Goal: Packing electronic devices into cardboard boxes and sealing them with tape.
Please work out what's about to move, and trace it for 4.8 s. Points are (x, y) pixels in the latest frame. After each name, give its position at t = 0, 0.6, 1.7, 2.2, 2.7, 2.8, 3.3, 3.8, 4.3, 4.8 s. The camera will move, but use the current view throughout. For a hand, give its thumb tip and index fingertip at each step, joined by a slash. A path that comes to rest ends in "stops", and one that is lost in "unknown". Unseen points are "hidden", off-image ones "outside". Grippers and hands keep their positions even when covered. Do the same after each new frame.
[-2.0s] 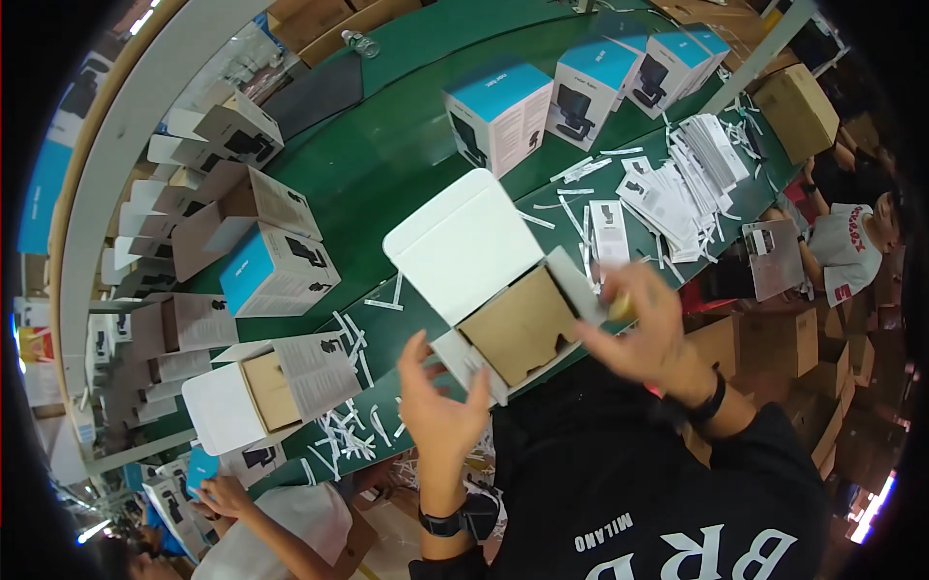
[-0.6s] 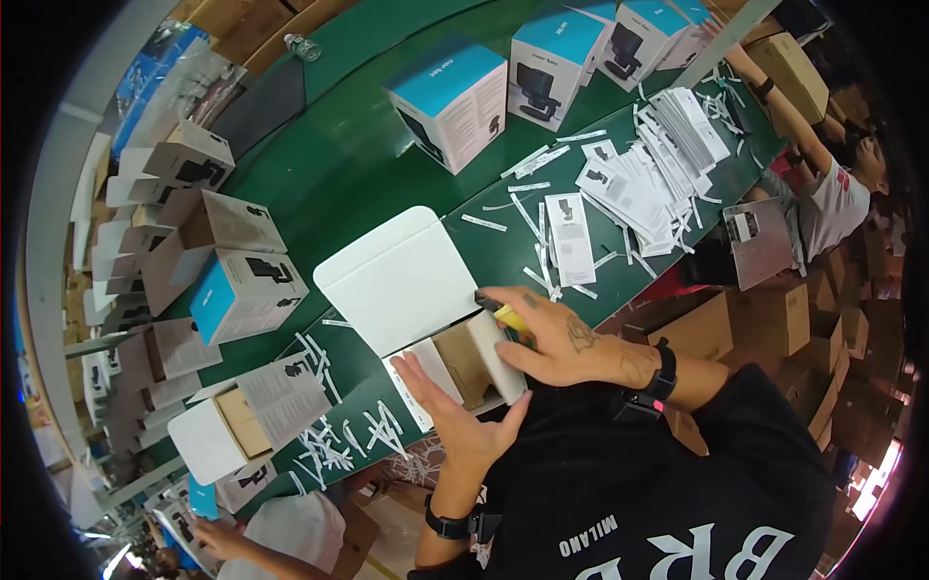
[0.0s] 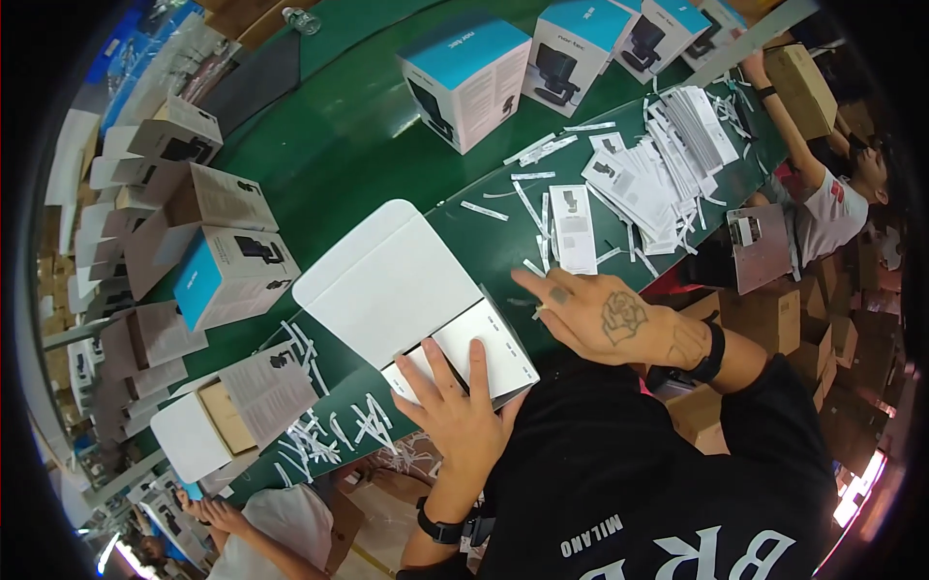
yellow utility knife: (541, 309) (588, 358) (524, 322) (503, 324) (454, 363) (460, 359) (422, 394) (527, 171) (536, 390) (583, 365)
white and blue product box: (459, 362) (460, 361) (458, 362) (456, 362) (458, 351) (458, 347) (457, 342) (455, 351) (450, 375) (475, 377)
left hand: (519, 391)/(477, 343) (521, 391)/(472, 347) (520, 390)/(463, 353) (518, 388)/(458, 353) (517, 378)/(491, 358) (509, 387)/(493, 372) (497, 396)/(495, 386) (504, 395)/(494, 383) (455, 406)/(470, 370) (466, 406)/(476, 362)
right hand: (553, 326)/(530, 281) (571, 358)/(561, 355) (533, 325)/(525, 310) (501, 343)/(504, 324) (470, 360)/(457, 339) (464, 365)/(451, 347) (428, 393)/(424, 373) (491, 204)/(499, 168) (556, 394)/(511, 374) (594, 372)/(566, 343)

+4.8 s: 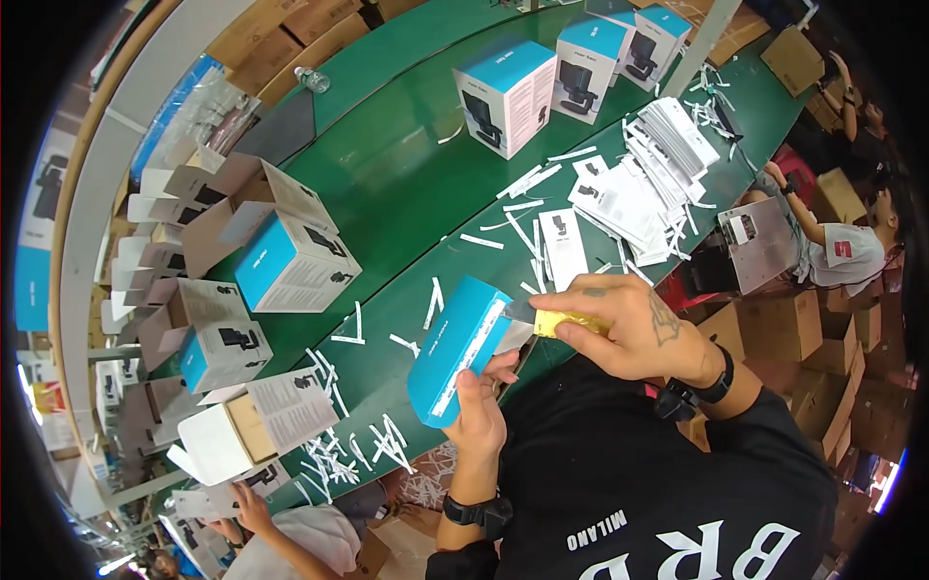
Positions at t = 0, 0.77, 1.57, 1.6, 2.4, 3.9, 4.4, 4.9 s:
yellow utility knife: (556, 322) (520, 319) (588, 225) (574, 256) (526, 328) (623, 219) (629, 203) (632, 207)
white and blue product box: (467, 348) (470, 349) (466, 336) (466, 337) (458, 341) (472, 305) (463, 125) (527, 78)
white and blue product box: (296, 262) (296, 262) (296, 262) (296, 262) (296, 262) (296, 262) (296, 262) (371, 195)
white instruction leaflet: hidden hidden hidden hidden hidden (620, 182) (601, 201) (606, 201)
left hand: (459, 372)/(470, 338) (461, 369)/(475, 338) (480, 360)/(491, 341) (475, 361)/(487, 342) (534, 448)/(531, 420) (479, 362)/(476, 287) (473, 159)/(441, 110) (348, 227)/(344, 236)
right hand: (568, 328)/(537, 303) (525, 332)/(517, 303) (563, 272)/(564, 227) (546, 302)/(538, 247) (522, 348)/(495, 321) (583, 243)/(589, 228) (615, 218)/(632, 201) (619, 223)/(638, 206)

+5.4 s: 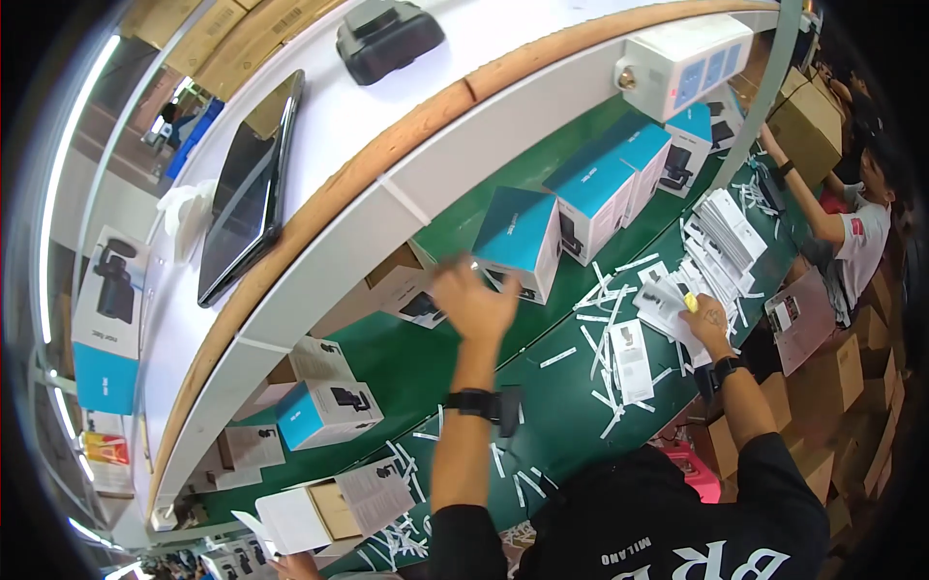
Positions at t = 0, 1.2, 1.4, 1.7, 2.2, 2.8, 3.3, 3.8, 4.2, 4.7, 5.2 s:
yellow utility knife: (690, 302) (568, 488) (571, 492) (581, 505) (583, 501) (648, 417) (578, 446) (588, 451) (571, 463) (566, 464) (579, 419)
white and blue product box: (406, 287) (559, 426) (561, 428) (559, 433) (554, 434) (532, 463) (520, 476) hidden hidden hidden (518, 481)
white instruction leaflet: (665, 302) (528, 471) (539, 480) (541, 492) (553, 492) hidden hidden hidden hidden hidden hidden
left hand: (491, 272)/(453, 252) (530, 509)/(535, 501) (529, 510)/(530, 504) (531, 511)/(530, 506) (527, 515)/(526, 510) (476, 515)/(479, 509) (570, 497)/(535, 465) unknown
right hand: (683, 314)/(694, 304) (556, 485)/(562, 479) (560, 495)/(561, 485) (567, 505)/(573, 490) (576, 497)/(555, 476) (598, 444)/(597, 415) (584, 451)/(584, 431) (588, 455)/(594, 445) (568, 474)/(573, 457) (563, 474)/(572, 457) (580, 440)/(584, 417)

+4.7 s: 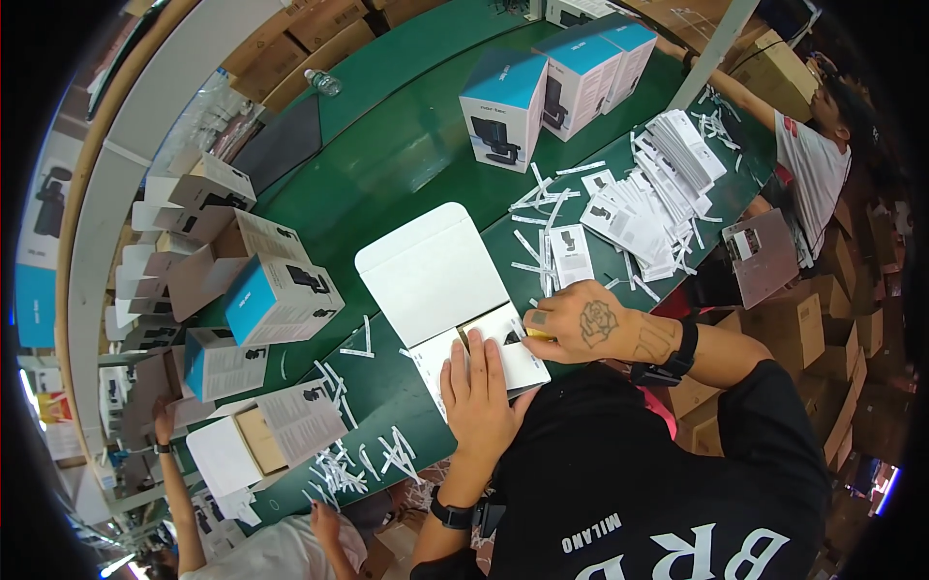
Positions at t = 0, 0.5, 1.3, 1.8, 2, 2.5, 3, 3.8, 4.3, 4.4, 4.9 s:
yellow utility knife: (533, 333) (548, 273) (422, 379) (429, 359) (421, 370) hidden hidden (554, 348) (564, 350) (557, 350) (563, 355)
white and blue product box: hidden (477, 360) (471, 360) (467, 363) (469, 362) (475, 362) (470, 370) (504, 378) stops
right hand: (530, 344)/(539, 325) (550, 296)/(554, 272) (431, 386)/(430, 365) (432, 373)/(430, 349) (428, 382)/(424, 364) (533, 214)/(537, 207) (551, 379)/(534, 364) (553, 361)/(553, 365) (557, 357)/(557, 360) (556, 356)/(555, 364) (546, 366)/(563, 348)

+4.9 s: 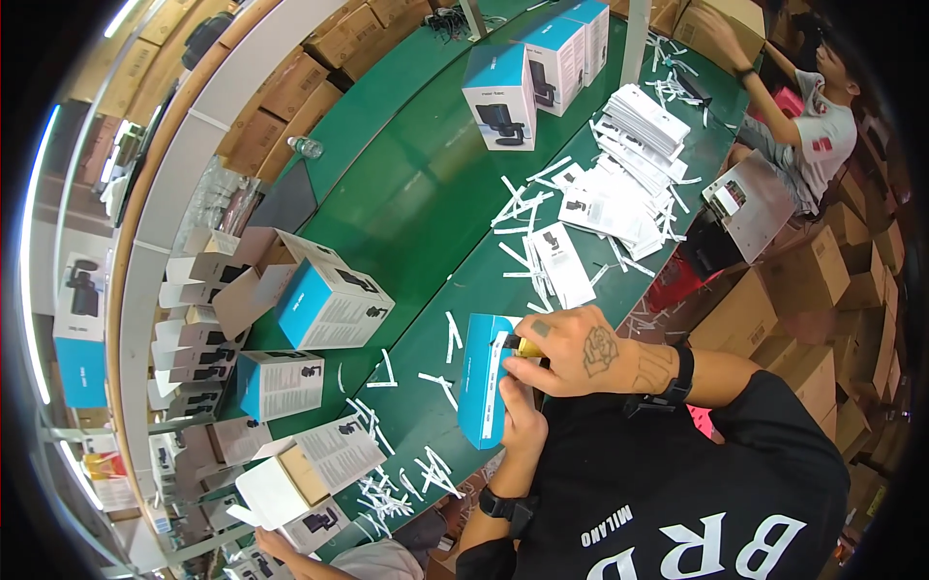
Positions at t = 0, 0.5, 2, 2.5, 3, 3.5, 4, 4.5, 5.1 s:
yellow utility knife: (525, 348) (602, 278) (556, 355) (562, 357) (563, 353) (566, 355) (580, 306) (592, 256) (603, 257)
white and blue product box: (493, 378) (495, 363) (478, 357) (479, 353) (490, 350) (492, 343) (493, 342) (452, 227) (408, 164)
white and blue product box: (334, 304) (334, 304) (334, 304) (334, 304) (334, 304) (334, 304) (334, 304) (334, 304) (379, 262)
left hand: (500, 380)/(501, 348) (498, 371)/(501, 344) (504, 406)/(470, 383) (507, 412)/(477, 376) (523, 396)/(497, 350) (535, 385)/(512, 334) (512, 397)/(486, 329) (481, 275)/(441, 225) (333, 276)/(315, 303)
right hand: (510, 360)/(526, 343) (564, 250)/(565, 253) (545, 365)/(528, 346) (549, 363)/(526, 346) (549, 368)/(522, 308) (542, 363)/(530, 329) (554, 359)/(541, 344) (568, 272)/(558, 246) (585, 272)/(599, 254)

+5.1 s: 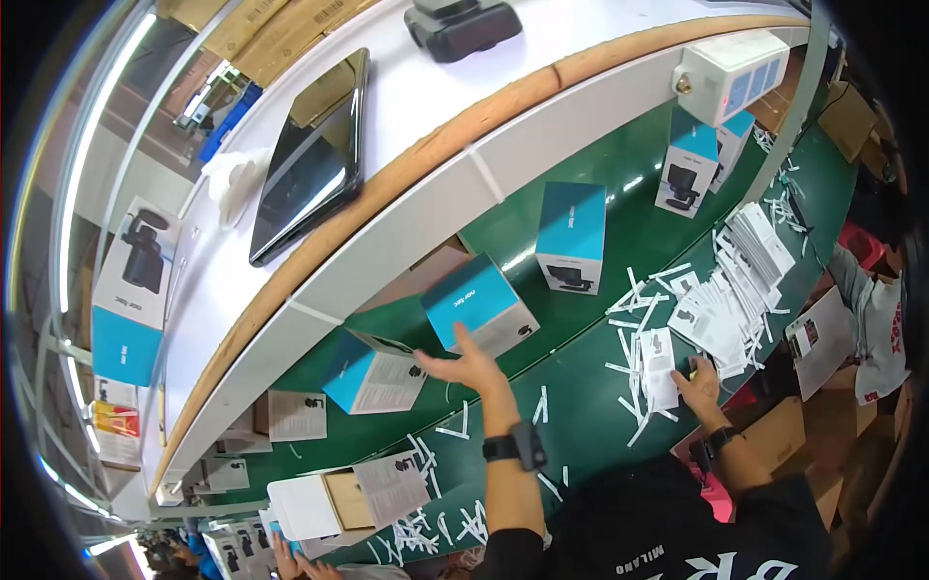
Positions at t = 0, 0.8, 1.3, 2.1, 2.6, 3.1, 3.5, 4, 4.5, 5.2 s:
yellow utility knife: (692, 368) (686, 354) (733, 367) (568, 488) (628, 468) (598, 516) (601, 472) (587, 467) (625, 438) (604, 447)
white and blue product box: (479, 307) (632, 208) stops
white and blue product box: (425, 275) (443, 275) (532, 403) (557, 443) (546, 472) (545, 474) (545, 468) (540, 470) (556, 473) (551, 469)
white instruction leaflet: (659, 368) (668, 370) (696, 382) (533, 477) (526, 515) (526, 515) (514, 502) hidden hidden hidden
left hand: (451, 326)/(419, 345) (446, 259)/(430, 245) (539, 459)/(551, 457) (535, 519)/(542, 515) (508, 528)/(513, 524) (521, 521)/(464, 498) (502, 528)/(467, 508) (494, 519)/(467, 499) (546, 509)/(515, 479) (596, 495)/(556, 464)
right hand: (673, 378)/(688, 364) (674, 360)/(686, 355) (708, 361)/(713, 353) (565, 493)/(566, 476) (601, 481)/(603, 468) (576, 511)/(562, 501) (550, 520)/(521, 497) (545, 521)/(526, 499) (618, 454)/(600, 426) (614, 458)/(597, 433)

